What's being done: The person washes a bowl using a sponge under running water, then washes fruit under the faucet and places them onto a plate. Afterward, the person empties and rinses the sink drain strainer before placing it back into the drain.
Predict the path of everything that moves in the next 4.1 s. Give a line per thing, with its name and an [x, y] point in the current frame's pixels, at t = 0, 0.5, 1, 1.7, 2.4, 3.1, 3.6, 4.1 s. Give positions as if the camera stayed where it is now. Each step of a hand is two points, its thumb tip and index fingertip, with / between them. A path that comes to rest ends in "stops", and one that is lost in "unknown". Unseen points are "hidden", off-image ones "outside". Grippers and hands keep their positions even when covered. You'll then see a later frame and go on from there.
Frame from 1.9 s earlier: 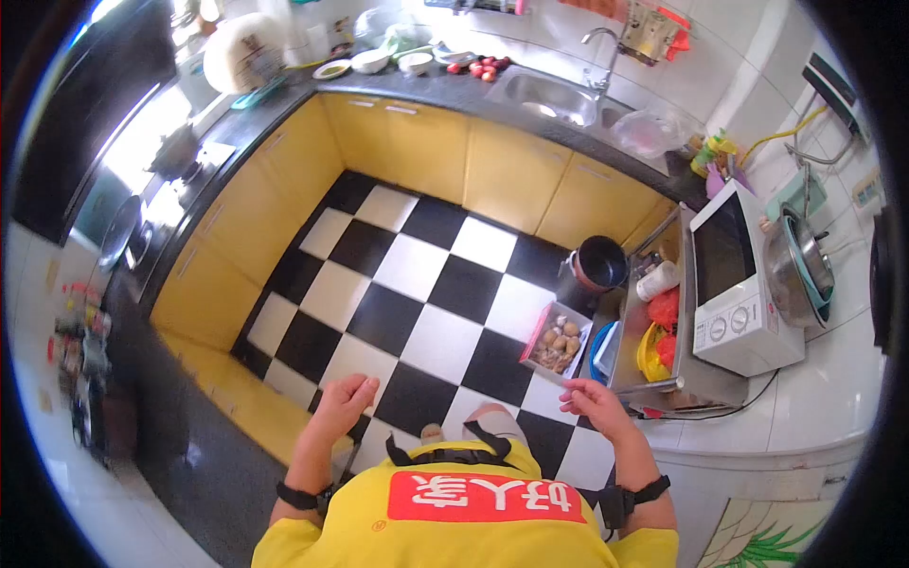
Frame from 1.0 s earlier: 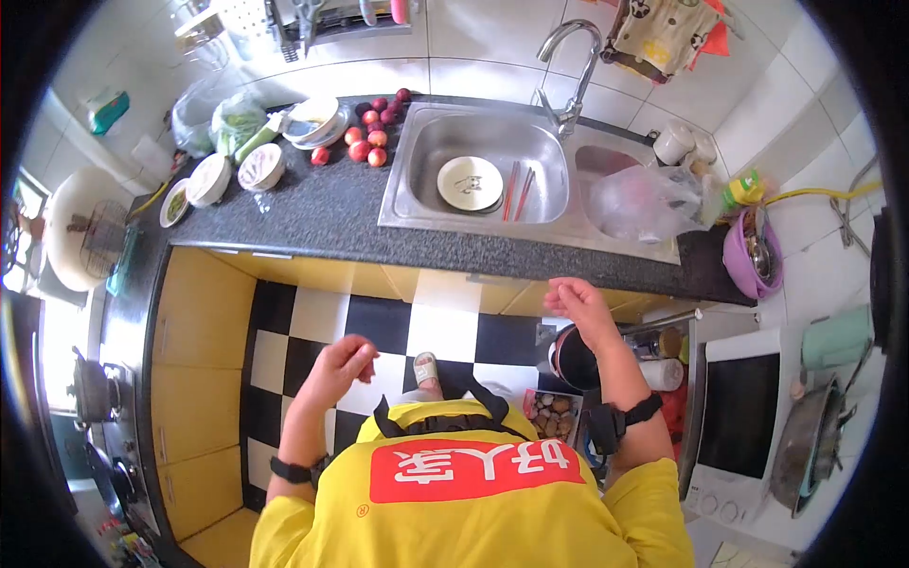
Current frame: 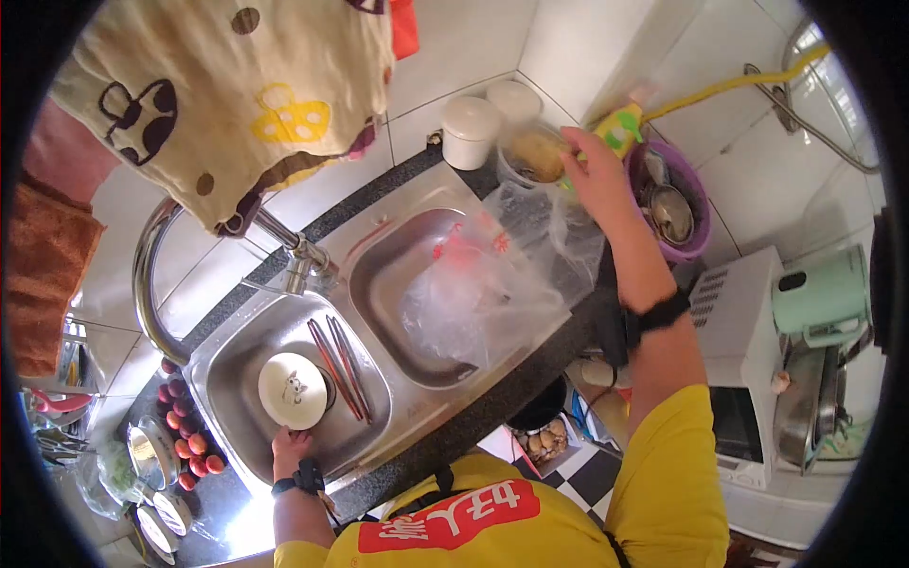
white shallow bowl with cat drawing: [293, 390] [288, 388] [268, 403] [299, 397] [319, 385] [291, 390] [298, 391] [290, 389]
tan loofah sponge: [534, 153] [531, 155] [571, 88] [277, 346] [276, 391] [292, 415] [261, 407] [281, 416]
left hand: [288, 423]/[292, 421] [282, 423]/[276, 415] [245, 423]/[246, 420] [268, 410]/[277, 402] [288, 400]/[294, 396] [262, 402]/[268, 396] [268, 403]/[274, 395] [261, 400]/[265, 395]
right hand: [567, 156]/[568, 133] [548, 161]/[553, 143] [609, 116]/[628, 94] [282, 331]/[276, 285] [293, 396]/[289, 390] [317, 414]/[308, 416] [285, 409]/[277, 409] [310, 418]/[299, 417]

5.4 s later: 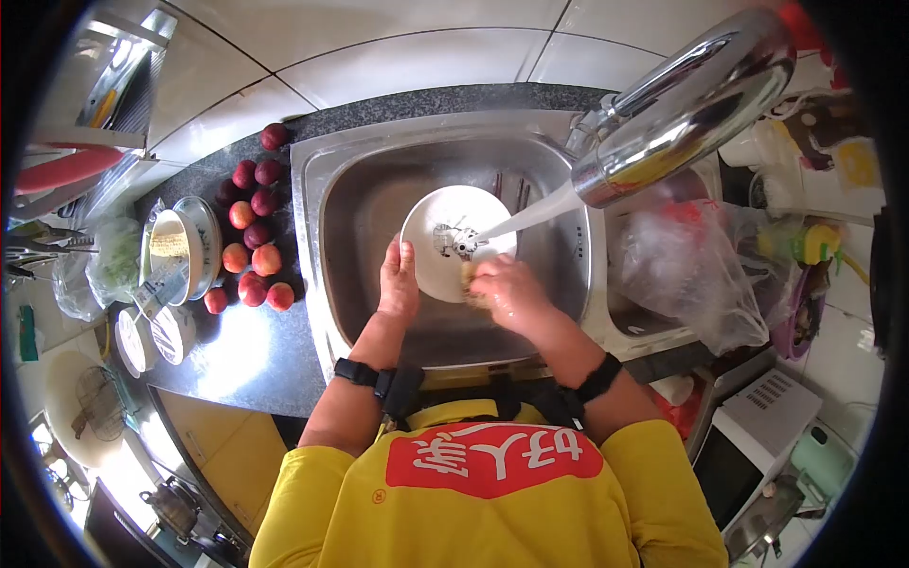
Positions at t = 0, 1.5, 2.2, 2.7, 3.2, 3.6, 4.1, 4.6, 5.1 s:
white shallow bowl with cat drawing: [457, 243] [459, 221] [437, 281] [472, 253] [465, 229] [441, 252] [449, 263] [425, 291] [432, 329]
tan loofah sponge: [476, 280] [540, 260] [540, 260] [540, 260] [540, 260] [540, 260] [540, 260] [540, 260] [507, 250]
left hand: [405, 243]/[410, 230] [476, 275]/[479, 240] [422, 240]/[383, 243] [442, 283]/[435, 234] [463, 232]/[458, 228] [414, 250]/[424, 244] [438, 317]/[444, 308] [404, 313]/[396, 302] [393, 359]/[402, 328]
right hand: [488, 297]/[480, 290] [509, 228]/[503, 221] [444, 287]/[438, 295] [503, 254]/[496, 262] [491, 192]/[499, 170] [440, 225]/[431, 194] [513, 253]/[488, 238] [469, 302]/[460, 278] [513, 282]/[503, 241]

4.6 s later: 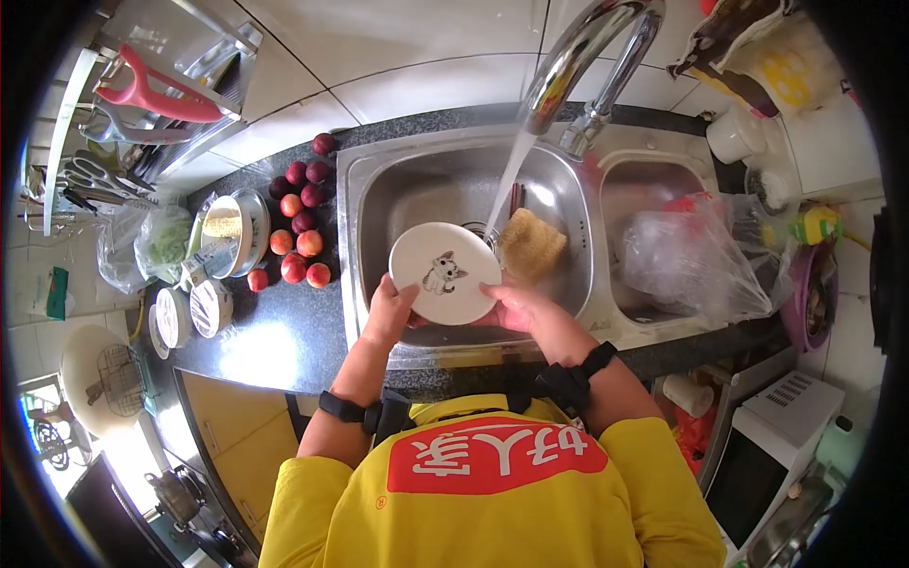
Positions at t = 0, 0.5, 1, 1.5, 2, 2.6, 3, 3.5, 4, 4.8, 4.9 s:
white shallow bowl with cat drawing: [445, 273] [448, 294] [289, 349] [284, 341] stops
tan loofah sponge: [531, 244] [515, 237] [448, 293] [456, 283] stops
large red nectarine: [294, 267] [294, 267] [294, 267] [294, 267] [301, 269] [306, 271] [466, 213] [479, 222] [485, 217] [456, 219] [460, 220]
small red nectarine: [259, 280] [259, 280] [259, 280] [259, 280] [259, 280] [266, 256] [311, 247] [368, 236] [422, 228] [431, 243] [432, 244]
small orange nectarine: [281, 241] [281, 241] [281, 241] [281, 241] [281, 241] [280, 240] [280, 241] [351, 227] [442, 229] stops
red-orange nectarine: [318, 274] [318, 274] [318, 274] [318, 274] [360, 261] [414, 246] [452, 236] [475, 246] [485, 241] hidden hidden
orange-yellow nectarine: [310, 243] [310, 243] [310, 243] [310, 243] [311, 243] [313, 243] [478, 242] [492, 249] [504, 243] hidden hidden
left hand: [425, 285]/[419, 281] [412, 322]/[421, 290] [288, 381]/[281, 371] [283, 370]/[282, 371] [255, 335]/[236, 325] [286, 265]/[268, 237] [295, 254]/[280, 230] [351, 232]/[341, 205] [447, 241]/[444, 218] [434, 210]/[464, 210] [446, 217]/[466, 212]
right hand: [483, 283]/[477, 266] [525, 274]/[515, 237] [477, 297]/[453, 289] [301, 300]/[269, 263] [303, 277]/[282, 264] [310, 278]/[287, 262] [466, 209]/[455, 215] [474, 207]/[475, 222] [492, 194]/[480, 218] [471, 240]/[472, 227] [477, 242]/[476, 227]

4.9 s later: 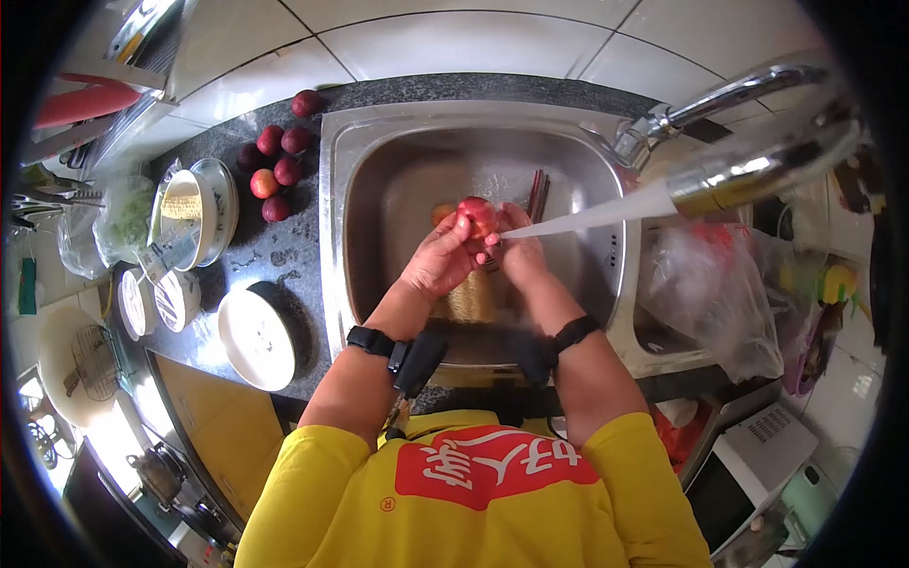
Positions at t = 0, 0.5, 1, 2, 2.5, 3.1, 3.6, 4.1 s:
tan loofah sponge: [469, 297] [469, 297] [477, 318] [553, 293] [563, 239] [568, 260] [560, 257] [570, 275]
large red nectarine: [474, 217] [541, 262] [782, 332] hidden hidden hidden hidden hidden
left hand: [461, 218]/[484, 210] [543, 291]/[540, 235] [488, 328]/[483, 294] [550, 288]/[542, 234] [515, 200]/[523, 197] [466, 267]/[467, 238] [484, 265]/[488, 229] [483, 245]/[476, 229]
right hand: [488, 238]/[489, 220] [535, 289]/[551, 242] [773, 340]/[803, 326] [557, 289]/[572, 247] [568, 259]/[599, 207] [582, 271]/[573, 246] [564, 276]/[559, 255] [582, 302]/[579, 270]

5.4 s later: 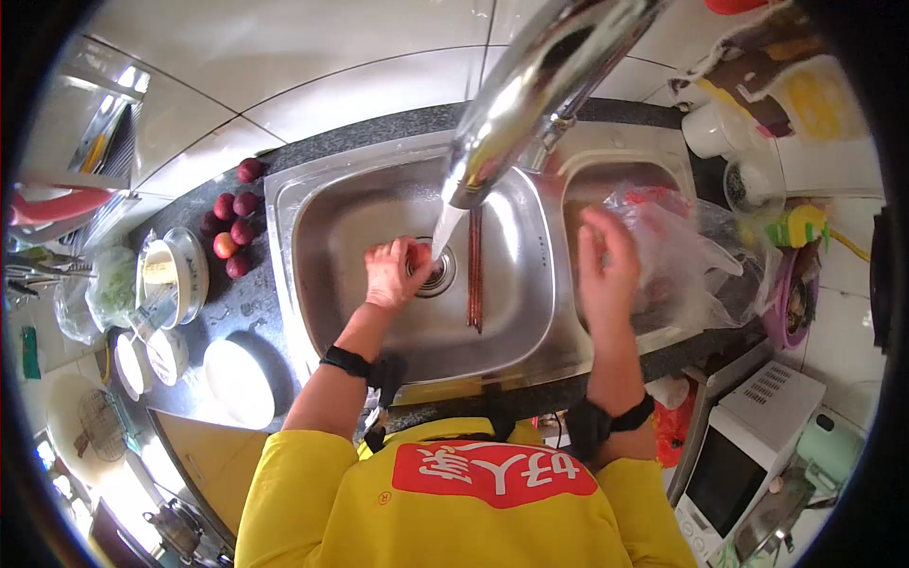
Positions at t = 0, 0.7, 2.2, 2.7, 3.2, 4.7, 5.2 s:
white shallow bowl with cat drawing: [239, 382] [239, 382] [235, 380] [242, 353] [249, 350] stops
orange-yellow nectarine: hidden hidden [423, 255] [431, 253] hidden [448, 257] [452, 246]
left hand: [427, 267]/[414, 245] [442, 247]/[429, 241] [263, 357]/[244, 334] [275, 324]/[257, 302] [427, 191]/[432, 161] [480, 138]/[481, 120] [437, 167]/[444, 164]
right hand: [578, 237]/[583, 216] [444, 226]/[430, 228] [418, 229]/[414, 236] [423, 230]/[418, 244] [444, 242]/[451, 244] [440, 223]/[438, 235] [450, 213]/[441, 226]

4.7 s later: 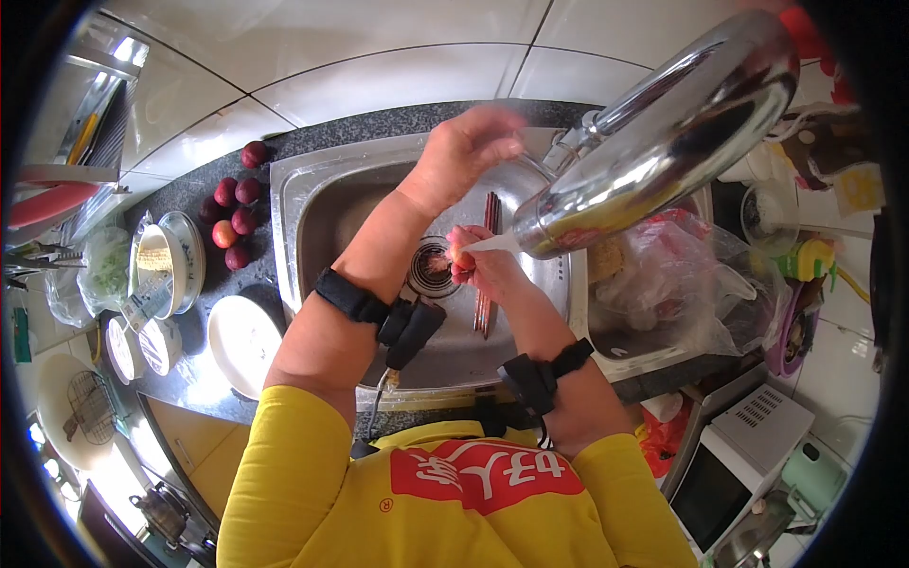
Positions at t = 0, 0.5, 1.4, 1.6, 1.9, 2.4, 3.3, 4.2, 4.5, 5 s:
red-orange nectarine: [438, 264] [438, 264] [438, 264] [438, 264] hidden hidden [453, 265] [463, 243] [455, 249] hidden
orange-yellow nectarine: [462, 261] [466, 251] [462, 232] [447, 238] [427, 246] [405, 263] [451, 243] [240, 345] [242, 337] [242, 337]
left hand: [518, 147]/[520, 127] [467, 172]/[473, 168] [457, 224]/[473, 217] [449, 217]/[458, 216] [411, 222]/[431, 233] [420, 271]/[405, 247] [410, 278]/[411, 279] [251, 341]/[247, 330] [424, 272]/[422, 240] [466, 221]/[480, 222]
right hand: [459, 228]/[455, 239] [470, 218]/[460, 230] [464, 223]/[459, 210] [469, 228]/[460, 215] [446, 271]/[445, 260] [426, 273]/[424, 261] [452, 215]/[446, 229] [464, 216]/[454, 234] [467, 226]/[448, 242] [470, 222]/[459, 232]

